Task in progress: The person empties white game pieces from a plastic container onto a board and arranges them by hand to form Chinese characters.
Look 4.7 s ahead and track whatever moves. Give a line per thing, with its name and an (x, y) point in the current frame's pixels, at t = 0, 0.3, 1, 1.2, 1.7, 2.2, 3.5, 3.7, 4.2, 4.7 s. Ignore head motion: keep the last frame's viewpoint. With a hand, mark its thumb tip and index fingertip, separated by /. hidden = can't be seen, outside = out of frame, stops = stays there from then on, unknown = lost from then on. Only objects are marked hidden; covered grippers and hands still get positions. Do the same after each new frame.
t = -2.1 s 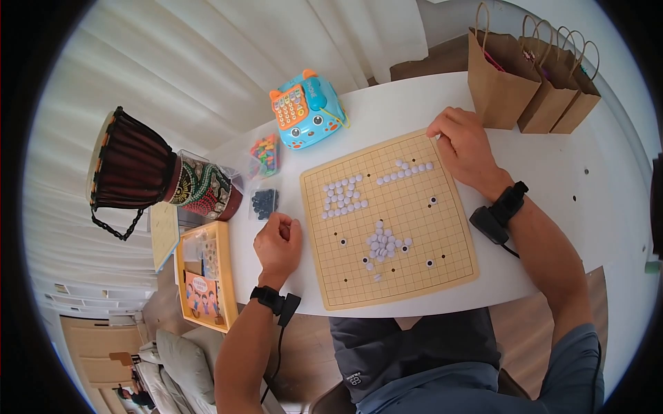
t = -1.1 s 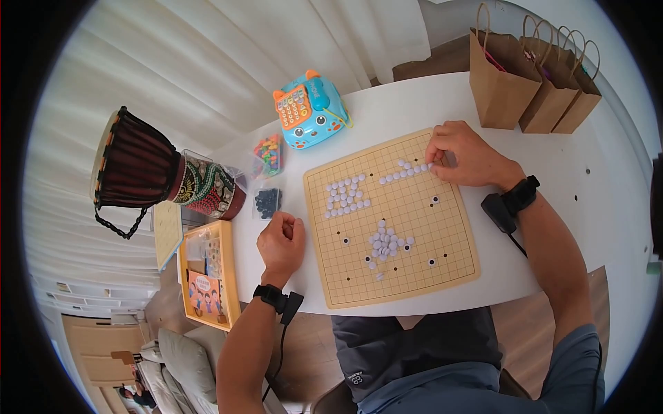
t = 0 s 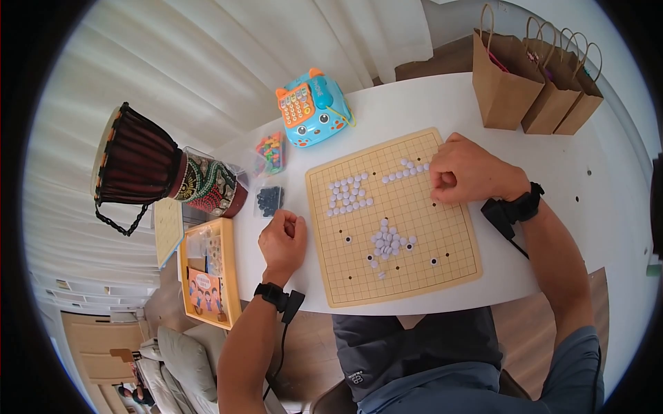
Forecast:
white round game stone: (433, 198) (429, 180) (424, 176) stops
right hand: (438, 197)/(450, 189) (433, 178)/(445, 177) (429, 178)/(438, 174) (432, 162)/(440, 160) (455, 120)/(458, 121) (464, 167)/(463, 164) (435, 197)/(428, 192) (435, 195)/(429, 190) (433, 203)/(425, 195) (415, 245)/(409, 243)

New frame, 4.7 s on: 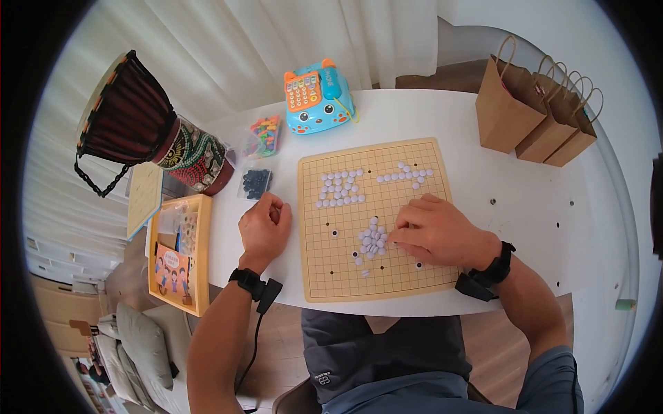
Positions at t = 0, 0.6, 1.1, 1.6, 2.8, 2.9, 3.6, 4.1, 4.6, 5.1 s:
white game stone with black dot: (394, 246) (402, 205) (402, 205) (402, 205) (402, 205) (402, 205) (402, 205) (402, 205) (402, 205) hidden
white round game stone: (394, 242) (408, 197) (411, 197) hidden (410, 197) (410, 197) (410, 197) (410, 197) hidden hidden
right hand: (403, 247)/(398, 244) (413, 208)/(411, 203) (415, 205)/(415, 199) (417, 204)/(416, 200) (428, 194)/(429, 193) (431, 191)/(430, 189) (441, 184)/(437, 174) (435, 185)/(430, 174) (423, 191)/(415, 172) (418, 193)/(411, 174)

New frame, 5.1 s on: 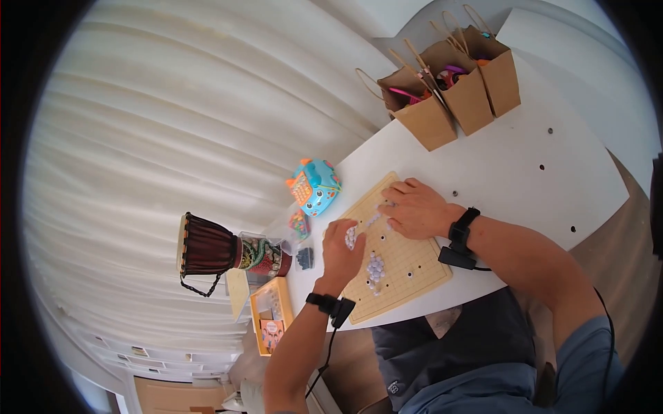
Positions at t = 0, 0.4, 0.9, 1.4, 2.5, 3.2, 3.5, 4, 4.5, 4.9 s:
left hand: (359, 235)/(353, 226) (381, 223)/(372, 206) (389, 225)/(379, 209) (388, 225)/(379, 209) (380, 219)/(373, 204) (381, 223)/(375, 205) (382, 224)/(375, 207) (389, 233)/(386, 217) (377, 236)/(369, 221) (377, 239)/(369, 222)
right hand: (390, 222)/(383, 210) (395, 215)/(393, 205) (397, 212)/(395, 202) (398, 211)/(395, 201) (394, 216)/(389, 205) (393, 219)/(385, 204) (394, 215)/(390, 203) stops

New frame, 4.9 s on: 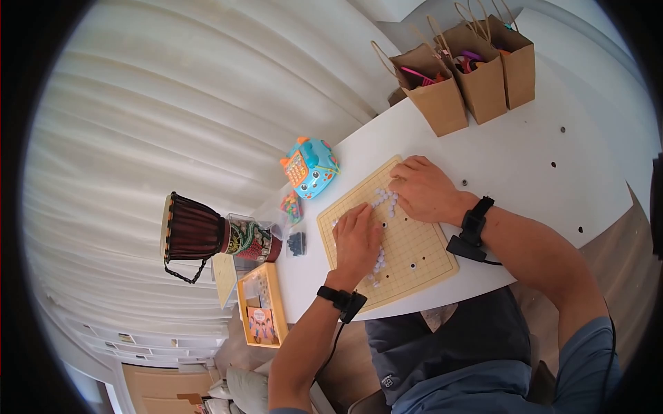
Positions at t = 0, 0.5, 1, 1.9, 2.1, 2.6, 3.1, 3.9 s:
left hand: (377, 226)/(370, 207) (381, 229)/(372, 210) (383, 227)/(373, 207) (379, 229)/(368, 212) (382, 232)/(375, 217) (389, 245)/(381, 227) (386, 267)/(372, 244) (380, 264)/(349, 244)
right hand: (400, 197)/(396, 190) (401, 197)/(401, 192) (402, 197)/(401, 192) (406, 193)/(403, 190) (406, 195)/(403, 193) (409, 201)/(408, 202) (411, 179)/(408, 180) (408, 200)/(404, 200)

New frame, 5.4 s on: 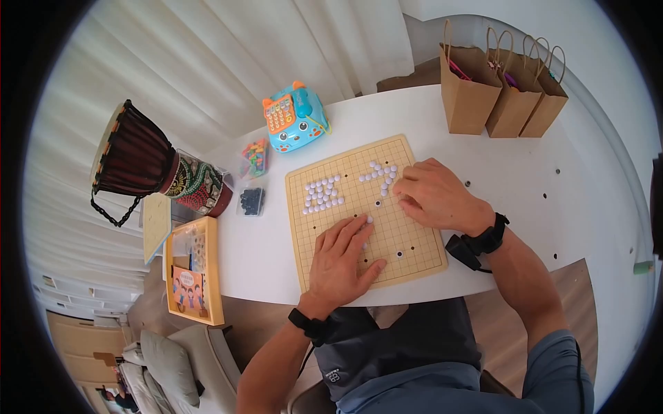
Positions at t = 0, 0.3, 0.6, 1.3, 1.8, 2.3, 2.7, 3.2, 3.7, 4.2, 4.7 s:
right hand: (405, 202)/(403, 197) (403, 198)/(397, 192) (401, 199)/(393, 194) (399, 202)/(392, 198) (397, 205)/(386, 199) (397, 207)/(382, 201) (396, 208)/(383, 201) (394, 213)/(387, 210) (393, 208)/(385, 200) (384, 209)/(384, 206) (383, 205)/(383, 202)

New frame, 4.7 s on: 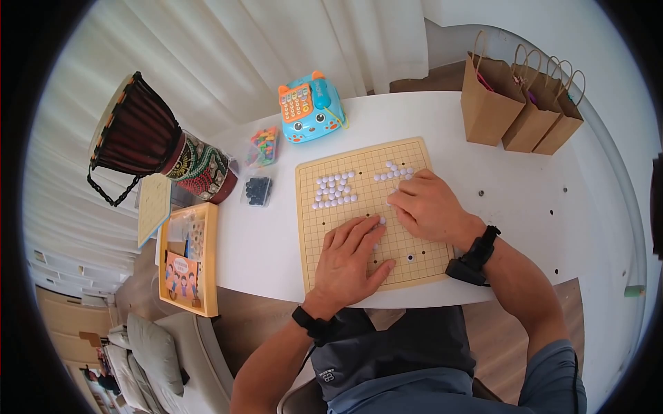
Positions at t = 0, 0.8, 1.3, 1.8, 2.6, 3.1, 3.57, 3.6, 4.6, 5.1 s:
white round game stone: hidden (413, 210) (413, 210) (413, 210) (413, 210) (412, 213) (395, 208) (393, 209) (385, 206) hidden
right hand: (398, 207)/(398, 204) (422, 180)/(417, 174) (421, 182)/(419, 178) (419, 184)/(419, 181) (418, 190)/(423, 192) (418, 212)/(428, 207) (402, 215)/(401, 211) (401, 215)/(401, 210) (395, 207)/(393, 203) (395, 217)/(396, 215)

